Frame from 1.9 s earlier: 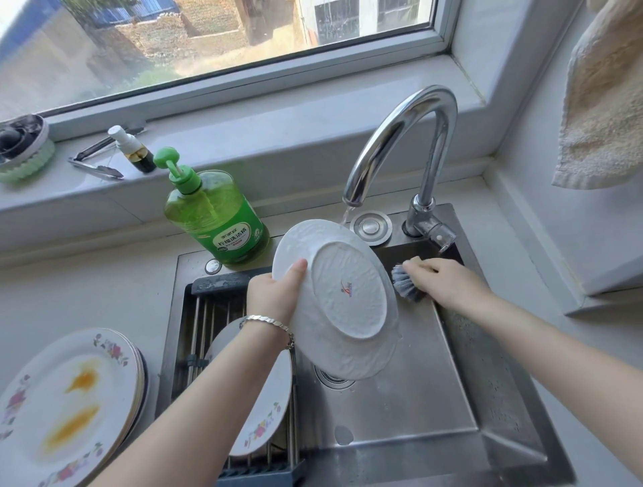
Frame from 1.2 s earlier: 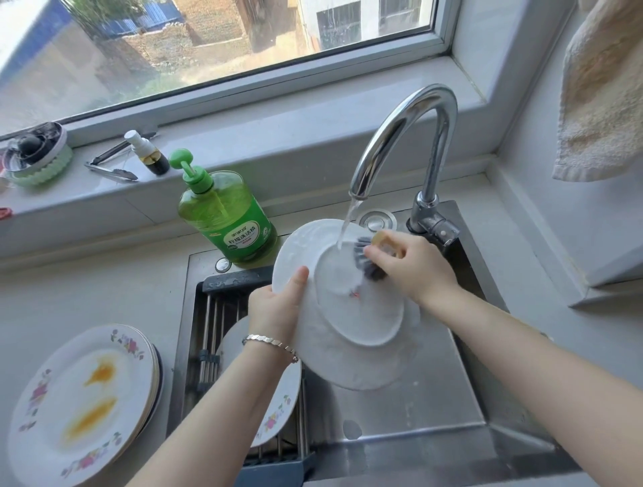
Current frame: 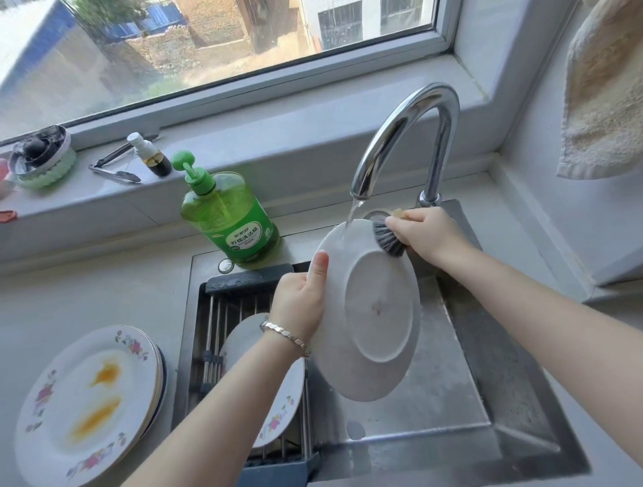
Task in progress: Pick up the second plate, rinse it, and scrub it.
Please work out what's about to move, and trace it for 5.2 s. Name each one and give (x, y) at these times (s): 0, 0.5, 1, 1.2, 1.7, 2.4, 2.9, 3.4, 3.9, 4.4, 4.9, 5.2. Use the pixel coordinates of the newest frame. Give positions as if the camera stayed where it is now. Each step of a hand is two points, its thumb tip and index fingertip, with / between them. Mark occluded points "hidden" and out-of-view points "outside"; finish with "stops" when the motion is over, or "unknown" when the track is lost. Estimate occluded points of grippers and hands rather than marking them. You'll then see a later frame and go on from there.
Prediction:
white floral plate: (364, 309) (360, 306) (350, 277) (333, 277) (308, 280) (398, 308) (338, 343) (385, 325) (360, 321) (335, 316) (350, 295) (345, 283)
long-handled dish brush: (397, 236) (436, 265) (422, 315) (432, 344) (401, 298) (526, 352) (468, 374) (471, 394) (477, 366) (488, 313) (422, 324) (441, 323)
left hand: (324, 249)/(305, 295) (316, 242)/(307, 290) (283, 237)/(296, 273) (260, 233)/(282, 271) (223, 256)/(251, 280) (302, 294)/(344, 297) (343, 304)/(325, 339) (427, 352)/(401, 363) (274, 295)/(315, 299) (268, 295)/(294, 301) (279, 278)/(312, 287) (264, 285)/(315, 280)
right hand: (383, 217)/(396, 236) (341, 218)/(343, 229) (312, 316)/(310, 276) (330, 360)/(323, 322) (388, 300)/(392, 275) (475, 233)/(472, 269) (396, 273)/(411, 297) (426, 321)/(444, 318) (423, 308)/(423, 298) (376, 290)/(380, 252) (315, 310)/(313, 264) (332, 332)/(324, 289)

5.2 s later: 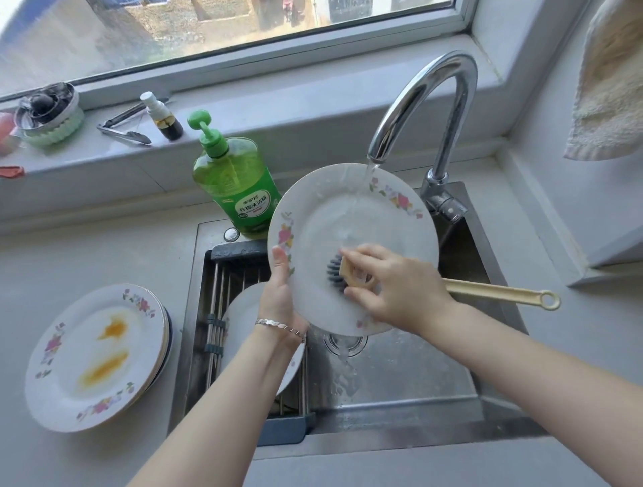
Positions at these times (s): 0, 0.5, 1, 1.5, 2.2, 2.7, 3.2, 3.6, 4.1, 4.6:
white floral plate: (354, 248) (348, 270) (381, 319) (358, 295) (362, 251) (302, 302) (246, 346) (268, 353) (267, 342) (267, 341)
long-handled dish brush: (445, 285) (466, 309) (435, 271) (511, 307) (470, 293) (439, 361) (355, 372) (341, 354) (334, 327) (339, 333)
left hand: (276, 245)/(325, 244) (283, 250)/(308, 262) (335, 307)/(338, 302) (337, 281)/(335, 284) (349, 222)/(344, 237) (287, 277)/(276, 301) (200, 348)/(198, 353) (239, 364)/(238, 385) (245, 359)/(244, 383) (249, 375)/(243, 382)
right hand: (340, 290)/(334, 251) (360, 302)/(352, 260) (349, 249)/(350, 236) (418, 280)/(418, 276) (408, 216)/(423, 224) (385, 312)/(398, 301) (305, 327)/(322, 323) (306, 321)/(303, 318) (295, 304)/(295, 295) (304, 308)/(302, 297)

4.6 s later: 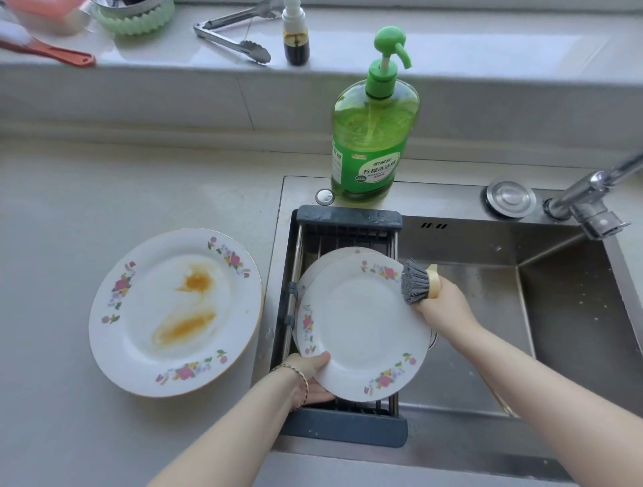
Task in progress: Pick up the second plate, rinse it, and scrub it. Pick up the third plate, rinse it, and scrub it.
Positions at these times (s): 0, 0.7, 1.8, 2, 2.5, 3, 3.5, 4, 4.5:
gold-rimmed white floral plate: (176, 311) (176, 311) (183, 311) (181, 312) (212, 292) (474, 295) (527, 257) (515, 253) (533, 264)
long-handled dish brush: (460, 337) (424, 293) (316, 352) (304, 351) (349, 343) outside (634, 286) (630, 291) outside
chrome faucet lever: (601, 223) (601, 223) (601, 223) (601, 223) (601, 223) (601, 223) (621, 214) (625, 221) outside
left hand: (333, 360)/(326, 366) (329, 358)/(321, 361) (122, 298)/(91, 299) (115, 301)/(92, 312) (142, 259)/(136, 275) (414, 242)/(408, 276) (473, 203)/(478, 237) (465, 196)/(455, 236) (480, 198)/(484, 248)
right hand: (416, 300)/(410, 287) (407, 297)/(405, 288) (267, 311)/(272, 315) (255, 309)/(259, 315) (306, 283)/(317, 294) (571, 268)/(596, 274) (604, 206)/(626, 229) (608, 230)/(626, 240) (556, 244)/(549, 202)

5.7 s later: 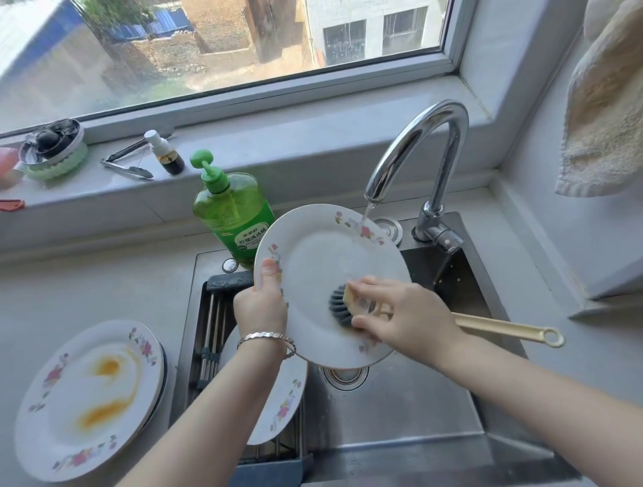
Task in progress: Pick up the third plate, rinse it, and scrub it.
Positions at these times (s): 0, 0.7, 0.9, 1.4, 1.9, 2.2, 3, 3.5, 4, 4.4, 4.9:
gold-rimmed white floral plate: (333, 286) (334, 287) (318, 288) (323, 304) (316, 310) (284, 300) (259, 250) (258, 245) (284, 276) (324, 353) (346, 370)
long-handled dish brush: (450, 319) (414, 320) (470, 314) (418, 257) (471, 359) (412, 362) (332, 281) (330, 273) (358, 307) (430, 338) (469, 346)
left hand: (270, 255)/(285, 292) (266, 260)/(282, 297) (254, 264)/(267, 302) (269, 269)/(281, 304) (303, 261)/(282, 309) (225, 252)/(221, 302) (201, 136)/(199, 134) (216, 150)/(222, 156) (185, 177)/(176, 199) (251, 296)/(265, 339) (264, 318)/(277, 351)
right hand: (352, 313)/(344, 274) (328, 336)/(316, 291) (383, 329)/(371, 292) (411, 245)/(415, 254) (391, 318)/(409, 311) (352, 311)/(367, 312) (307, 225)/(302, 227) (305, 215)/(295, 217) (333, 245)/(322, 246) (363, 297)/(365, 290) (355, 318)/(346, 288)

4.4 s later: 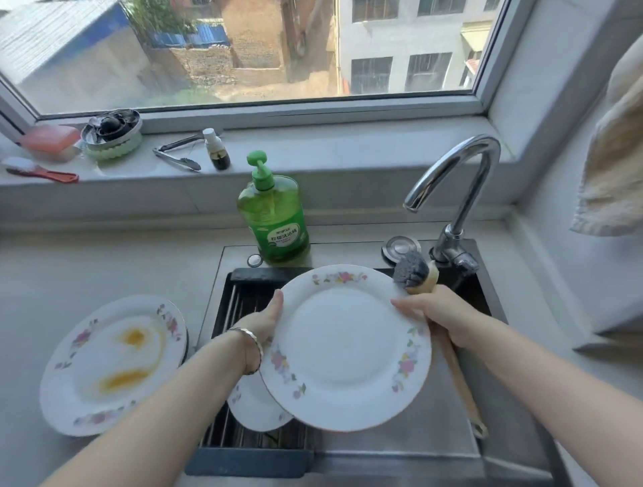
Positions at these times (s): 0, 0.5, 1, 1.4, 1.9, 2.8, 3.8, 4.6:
gold-rimmed white floral plate: (346, 347) (368, 362) (381, 370) (390, 394) (364, 371) (332, 327) (378, 368) (380, 378)
long-handled dish brush: (447, 344) (487, 351) (450, 353) (461, 322) (486, 343) (468, 377) (484, 406) (463, 337)
left hand: (285, 285)/(288, 329) (298, 305)/(306, 336) (316, 304)/(320, 340) (331, 316)/(332, 353) (315, 311)/(302, 353) (282, 295)/(272, 341) (313, 292)/(320, 308) (356, 338)/(343, 347)
right hand: (389, 299)/(388, 294) (382, 315)/(376, 287) (350, 331)/(342, 296) (365, 288)/(362, 255) (389, 307)/(386, 276) (396, 338)/(397, 310) (419, 346)/(401, 338) (396, 292)/(410, 264)

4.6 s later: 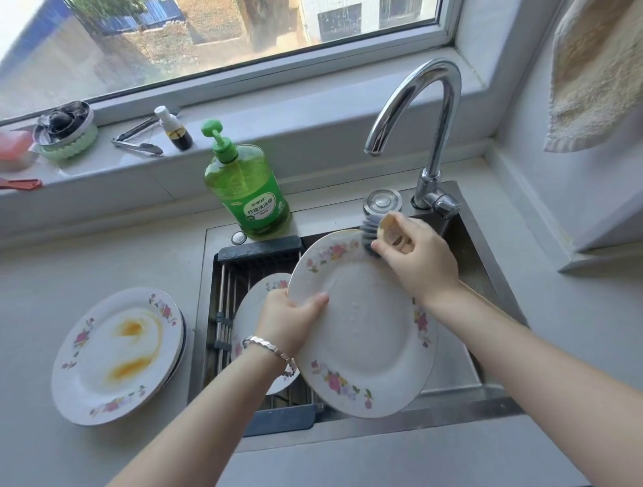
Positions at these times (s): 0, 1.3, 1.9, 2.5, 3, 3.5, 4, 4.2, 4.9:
gold-rimmed white floral plate: (363, 323) (330, 272) (313, 260) (326, 282) (312, 277) (310, 290) (369, 289) (382, 281) (367, 325)
long-handled dish brush: (442, 273) (407, 254) (462, 331) (447, 301) (417, 334) (461, 343) (431, 328) (440, 321) (429, 303)
left hand: (336, 290)/(323, 301) (297, 269)/(294, 275) (281, 263)/(276, 270) (281, 269)/(287, 291) (234, 265)/(265, 302) (236, 286)/(264, 314) (322, 285)/(276, 269) (379, 346)/(375, 298) (359, 310)/(348, 316)
right hand: (372, 241)/(383, 211) (390, 256)/(402, 227) (377, 295)/(382, 271) (354, 269)/(357, 242) (325, 373)/(307, 336) (401, 274)/(407, 277) (413, 288)/(416, 283) (420, 285)/(432, 276) (331, 293)/(330, 251)

